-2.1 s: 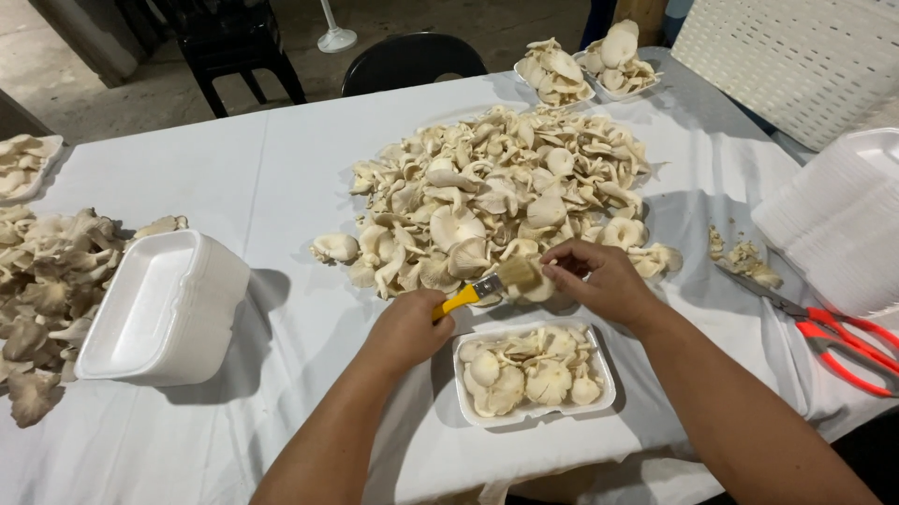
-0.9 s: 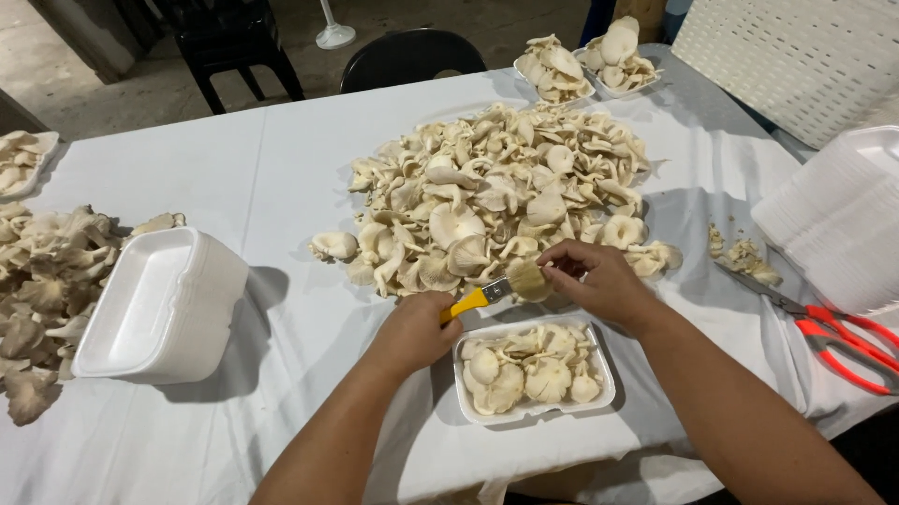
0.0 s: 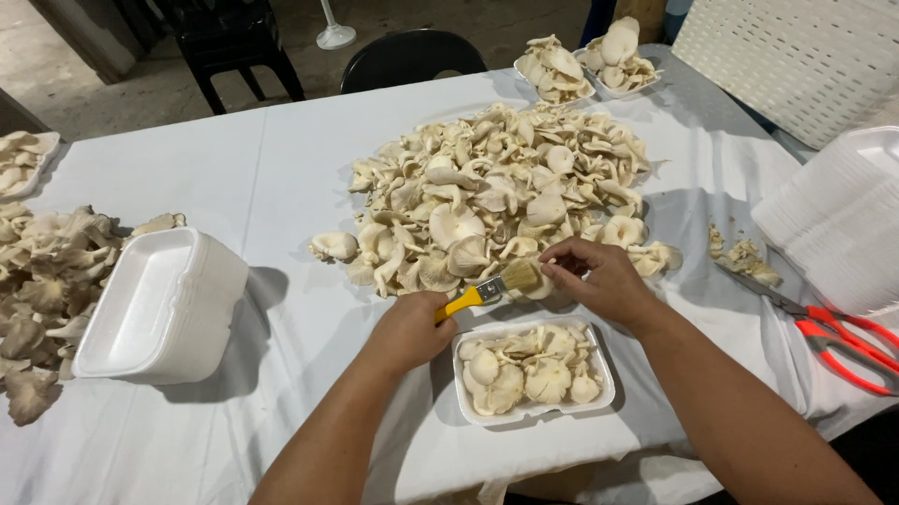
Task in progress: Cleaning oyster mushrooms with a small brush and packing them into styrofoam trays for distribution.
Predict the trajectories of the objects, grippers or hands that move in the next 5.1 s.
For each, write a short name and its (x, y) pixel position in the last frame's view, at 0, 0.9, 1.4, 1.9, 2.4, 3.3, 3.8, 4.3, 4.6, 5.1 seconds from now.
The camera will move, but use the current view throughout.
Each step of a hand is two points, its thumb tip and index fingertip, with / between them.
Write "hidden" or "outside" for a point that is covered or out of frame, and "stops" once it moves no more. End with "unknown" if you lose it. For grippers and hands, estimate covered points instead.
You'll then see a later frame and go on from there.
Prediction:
small round oyster mushroom: (535, 281) (542, 260) (531, 279) (544, 256) (533, 264) (530, 276) (539, 264) (529, 284) (528, 289) (533, 276)
left hand: (450, 320)/(447, 324) (445, 319)/(444, 319) (449, 319)/(447, 326) (433, 326)/(431, 327) (444, 317)/(440, 323) (443, 316)/(439, 324) (430, 325)/(431, 325) (447, 318)/(443, 325) (447, 319)/(443, 328) (430, 320)/(428, 323)
right hand: (544, 271)/(543, 263) (555, 254)/(553, 246) (543, 271)/(540, 262) (563, 246)/(560, 237) (546, 260)/(544, 251) (544, 267)/(543, 257) (555, 252)/(554, 246) (540, 275)/(539, 265) (530, 286)/(529, 274) (546, 266)/(546, 256)

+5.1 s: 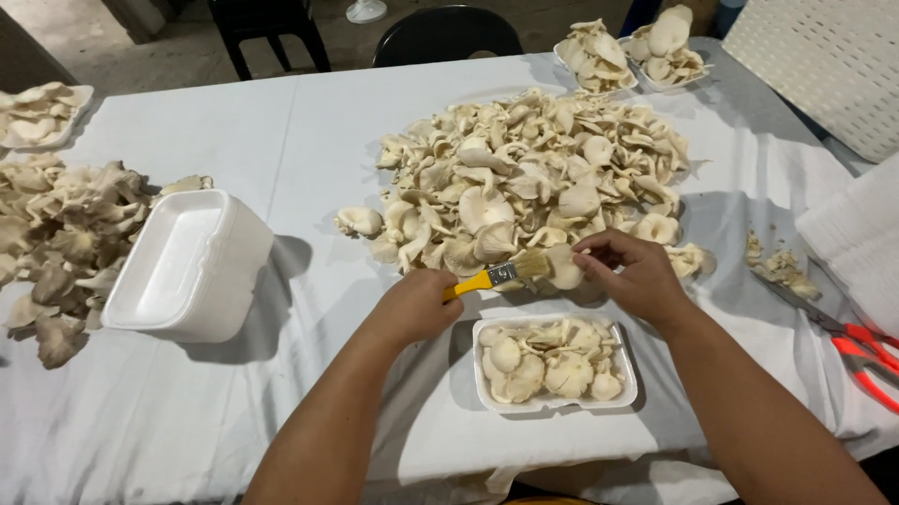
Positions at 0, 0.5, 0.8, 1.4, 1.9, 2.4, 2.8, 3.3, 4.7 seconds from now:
left hand: (454, 303)/(451, 307) (465, 300)/(459, 309) (472, 305)/(468, 314) (456, 312)/(457, 310) (470, 302)/(468, 311) (469, 306)/(469, 311) (453, 313)/(454, 306) (454, 310)/(453, 308) (453, 304)/(449, 306)

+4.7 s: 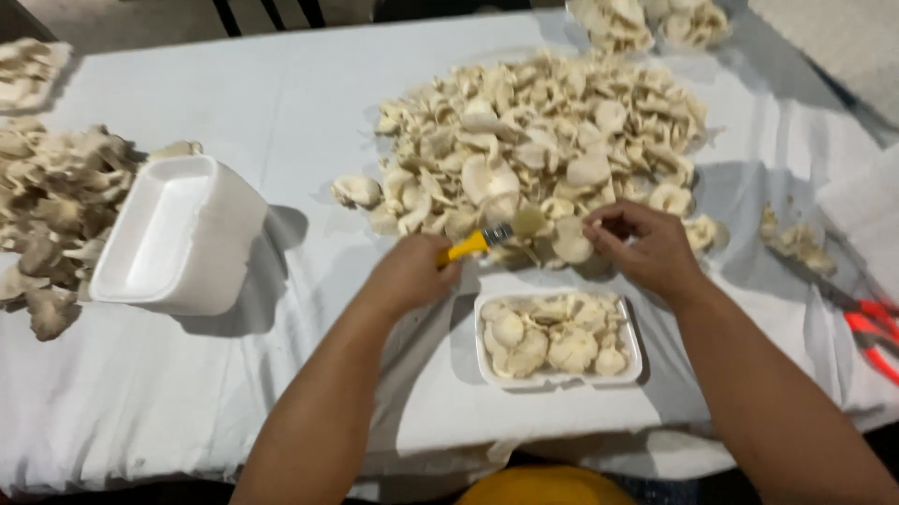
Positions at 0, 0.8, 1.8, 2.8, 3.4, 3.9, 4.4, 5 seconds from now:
yellow-handled brush: (486, 238) (487, 233) (463, 214) (427, 184) (424, 178) (421, 178) (419, 179) (405, 168)
small round oyster mushroom: (570, 241) (560, 333) (601, 325) (598, 317) (598, 317) hidden hidden hidden
left hand: (455, 277)/(451, 279) (449, 262)/(446, 270) (432, 250)/(433, 256) (403, 228)/(405, 229) (400, 225)/(385, 238) (392, 225)/(373, 238) (392, 226)/(374, 238) (380, 217)/(385, 219)
right hand: (591, 227)/(590, 219) (576, 319)/(573, 308) (598, 334)/(593, 317) (534, 242)/(522, 233) (467, 215)/(470, 208) (463, 236)/(482, 222) (465, 241)/(459, 228) (442, 243)/(436, 245)

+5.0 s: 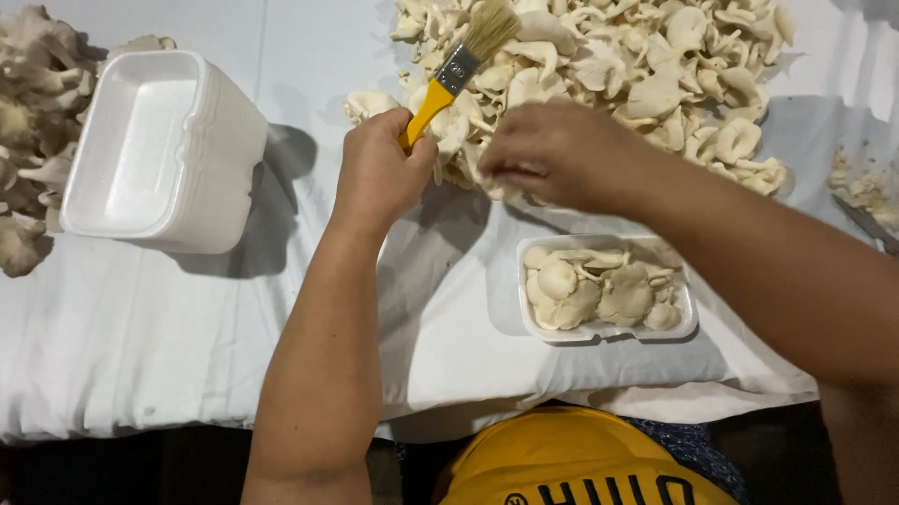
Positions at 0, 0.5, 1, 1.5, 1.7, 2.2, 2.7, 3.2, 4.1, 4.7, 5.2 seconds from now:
yellow-handled brush: (449, 79) (453, 83) (461, 88) (460, 93) (439, 82) (445, 91) (449, 96) (451, 94) (449, 93) (450, 95) (442, 93)
cream oyster mushroom: (501, 180) (622, 65) (635, 89) outside outside hidden hidden hidden hidden hidden hidden
pale long-stemmed oyster mushroom: (539, 27) (539, 27) (539, 27) (539, 27) (539, 27) (535, 18) outside outside (557, 18) outside outside
left hand: (416, 141)/(421, 144) (422, 144)/(410, 162) (425, 150)/(413, 167) (427, 151)/(416, 167) (414, 146)/(407, 161) (418, 147)/(416, 164) (420, 151)/(409, 168) (423, 150)/(412, 168) (421, 149)/(412, 168) (422, 150)/(416, 168) (417, 151)/(416, 148)
right hand: (497, 176)/(490, 178) (654, 77)/(630, 82) (663, 103)/(650, 115) outside outside (549, 22)/(559, 17) outside outside (598, 4)/outside outside (543, 121)/(546, 104)

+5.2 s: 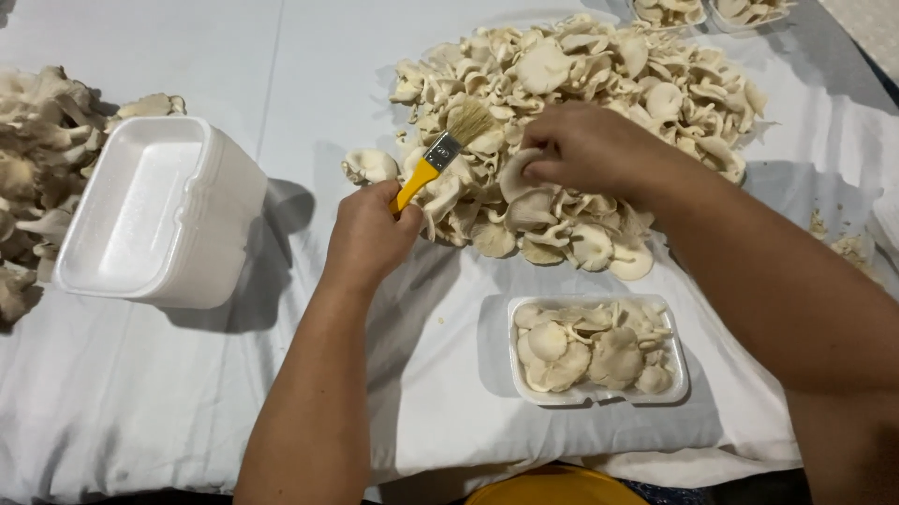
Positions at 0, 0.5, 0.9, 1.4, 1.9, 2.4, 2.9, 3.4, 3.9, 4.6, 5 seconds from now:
yellow-handled brush: (435, 159) (417, 146) (390, 144) (447, 187) (395, 275) (419, 208) (399, 247) (407, 260) (510, 252) (522, 258) (530, 262)
large white oyster mushroom: (524, 173) (489, 86) (473, 108) (472, 125) stops
fan-shaped gilled oyster mushroom: (531, 209) (531, 209) (531, 209) (529, 206) (546, 74) (500, 88) stops
small thin-stemmed oyster mushroom: hidden hidden hidden hidden hidden hidden hidden (525, 210) (609, 242) (600, 243) (597, 248)
left hand: (410, 212)/(409, 209) (393, 203)/(382, 221) (371, 201)/(374, 210) (407, 234)/(407, 240) (360, 304)/(353, 312) (367, 237)/(345, 244) (347, 278)/(344, 270) (351, 290)/(354, 288) (460, 281)/(455, 265) (490, 281)/(481, 270) (494, 286)/(485, 285)
right hand: (532, 188)/(535, 171) (499, 77)/(508, 77) (490, 99)/(494, 84) (540, 195)/(534, 187) (539, 92)/(567, 99) (485, 124)/(491, 86) (520, 224)/(525, 213) (522, 221)/(522, 216) (653, 234)/(641, 221) (622, 258)/(608, 245) (620, 260)/(607, 250)

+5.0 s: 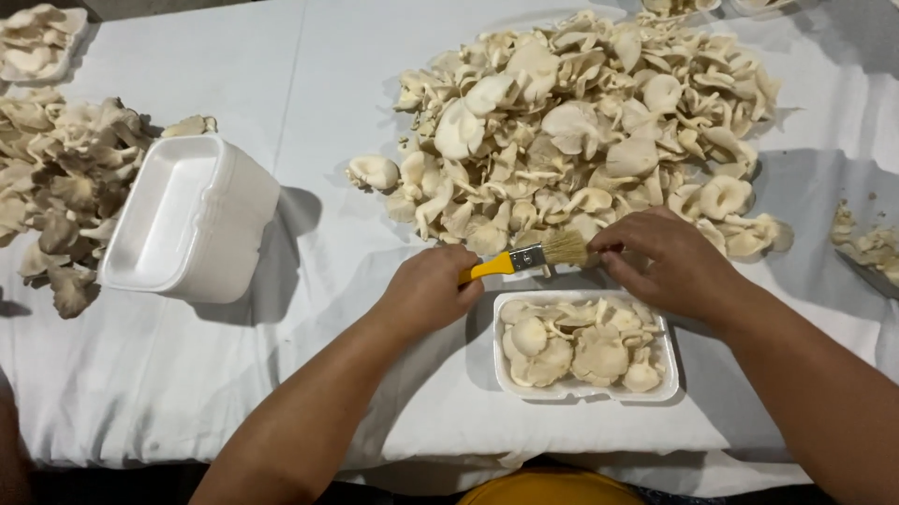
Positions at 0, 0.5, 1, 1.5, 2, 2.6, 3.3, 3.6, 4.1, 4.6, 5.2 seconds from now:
yellow-handled brush: (517, 260) (515, 263) (516, 264) (514, 263) (507, 259) (510, 259) (503, 255) (502, 256) (513, 255) (508, 248) (492, 241)
left hand: (480, 283)/(475, 282) (478, 283)/(474, 282) (477, 284)/(473, 287) (475, 284)/(468, 286) (469, 281)/(461, 283) (471, 281)/(465, 281) (464, 279)/(458, 272) (463, 280)/(459, 275) (476, 280)/(470, 269) (470, 270)/(458, 277) (454, 264)/(452, 269)
right hand: (605, 256)/(591, 246) (601, 260)/(593, 249) (596, 266)/(587, 250) (600, 258)/(592, 247) (611, 247)/(611, 231) (602, 260)/(585, 253) (611, 238)/(605, 229) (611, 238)/(603, 233) (598, 256)/(589, 246) (602, 256)/(591, 239) (609, 247)/(600, 232)

